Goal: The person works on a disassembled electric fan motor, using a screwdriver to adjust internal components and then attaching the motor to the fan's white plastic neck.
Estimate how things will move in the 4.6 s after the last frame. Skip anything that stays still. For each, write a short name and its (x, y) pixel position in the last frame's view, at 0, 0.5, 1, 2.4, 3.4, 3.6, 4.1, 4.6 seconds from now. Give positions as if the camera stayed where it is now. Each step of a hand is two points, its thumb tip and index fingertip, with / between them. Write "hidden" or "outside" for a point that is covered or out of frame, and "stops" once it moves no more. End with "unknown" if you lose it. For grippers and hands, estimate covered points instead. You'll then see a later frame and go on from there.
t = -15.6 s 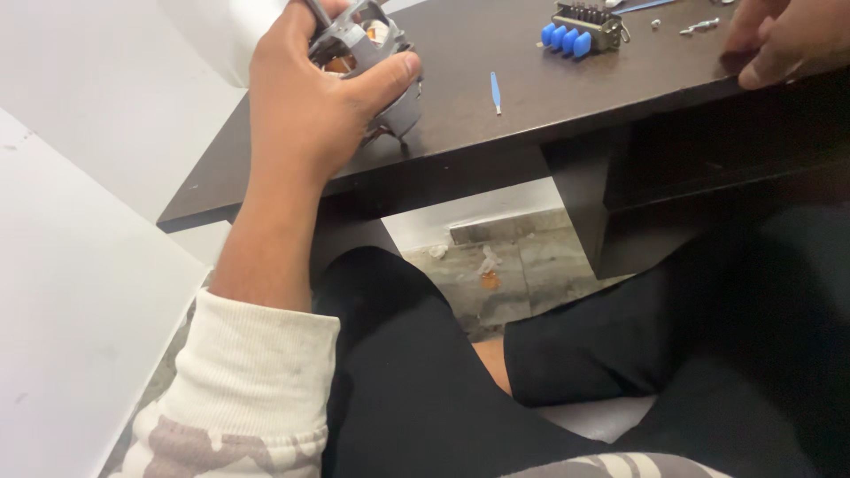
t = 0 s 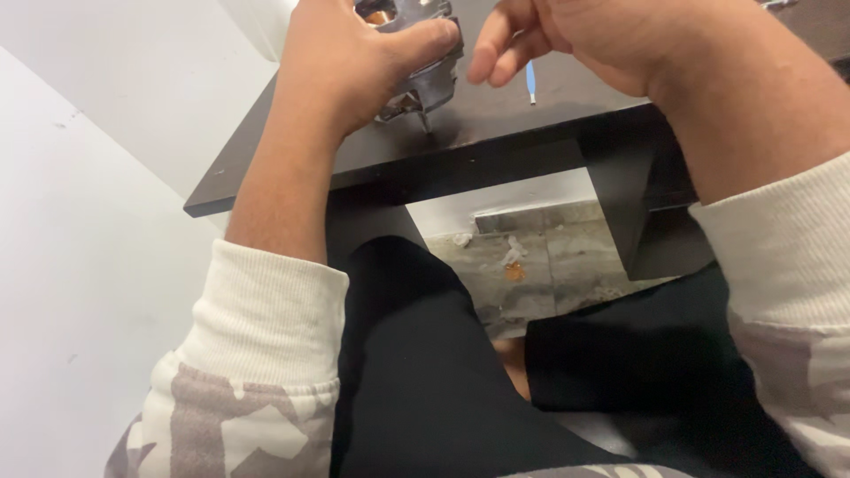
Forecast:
grey metal fan motor: (412, 56) (414, 55) (415, 54) (436, 47) stops
left hand: (447, 37)/outside (449, 43)/(399, 6) (445, 45)/(396, 23) (467, 62)/(422, 13) (472, 57)/(422, 0) (468, 63)/(425, 12) (477, 58)/(426, 1) (473, 53)/(430, 0)
right hand: outside/(496, 27) outside/(494, 21) outside/(518, 20) outside/(499, 10) outside/(502, 4) outside outside/(488, 3) outside/(489, 3)

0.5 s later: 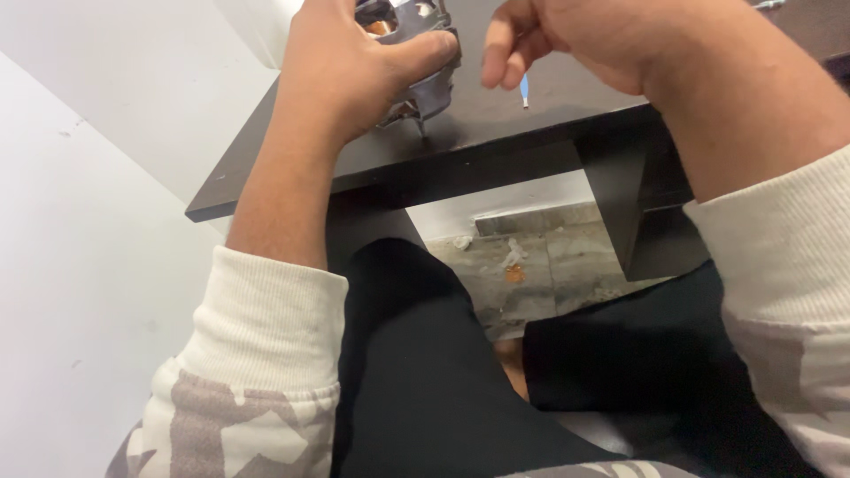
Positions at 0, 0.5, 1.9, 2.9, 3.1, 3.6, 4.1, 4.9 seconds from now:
grey metal fan motor: (409, 60) (410, 59) (430, 52) (429, 56) (429, 56) (431, 57) (427, 52) (423, 49)
left hand: (443, 48)/(393, 12) (439, 50)/(391, 28) (461, 66)/(416, 18) (466, 61)/(415, 6) (462, 67)/(418, 17) (471, 62)/(420, 7) (466, 58)/(424, 6) (457, 54)/(420, 18)
right hand: outside/(487, 26) outside/(511, 24) outside/(493, 15) outside/(496, 8) outside outside/(481, 8) stops

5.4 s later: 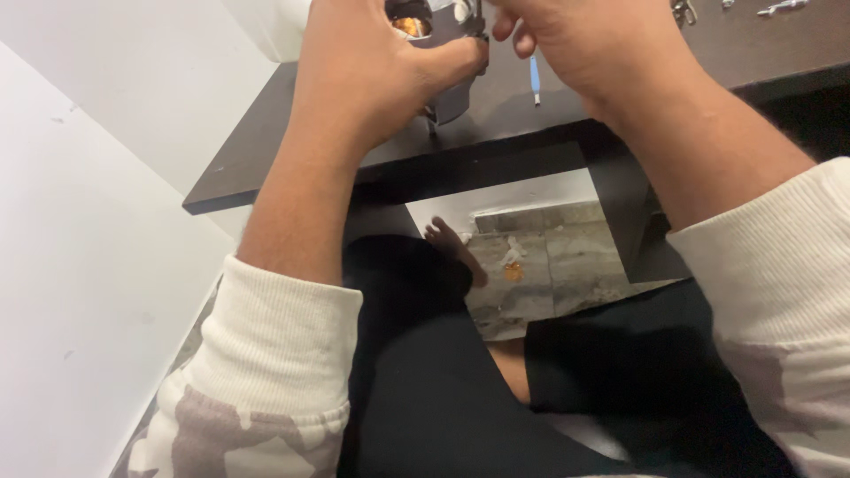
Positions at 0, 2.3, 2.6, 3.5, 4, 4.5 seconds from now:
left hand: (470, 53)/(429, 27) (474, 54)/(428, 45) (470, 58)/(430, 41) (478, 60)/(432, 12) (483, 48)/(430, 18) (473, 50)/(432, 19)
right hand: outside/(482, 7) (536, 7)/(524, 41) outside/(519, 22) unknown

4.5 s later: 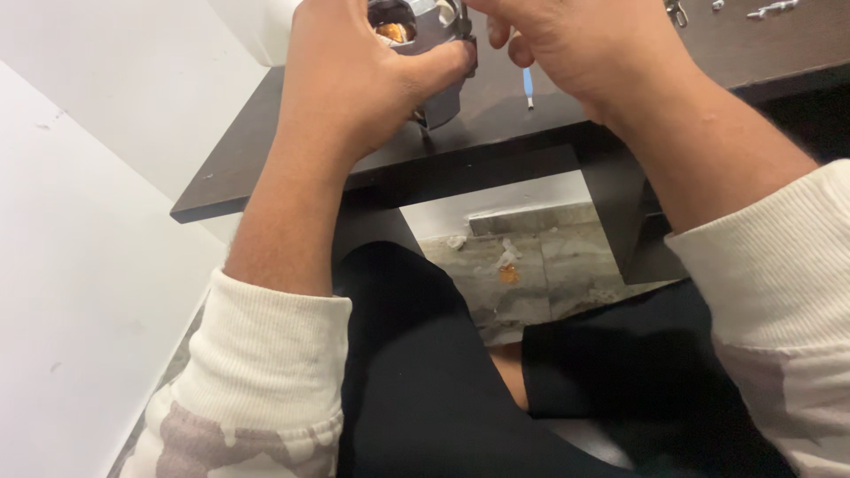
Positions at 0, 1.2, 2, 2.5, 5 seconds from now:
left hand: (458, 54)/(416, 23) (465, 61)/(423, 16) (467, 64)/(425, 11) (458, 55)/(408, 26) (460, 88)/(425, 28)
right hand: outside/(481, 17) outside/(477, 23) outside/(474, 11) outside/(477, 13) (484, 14)/(484, 36)

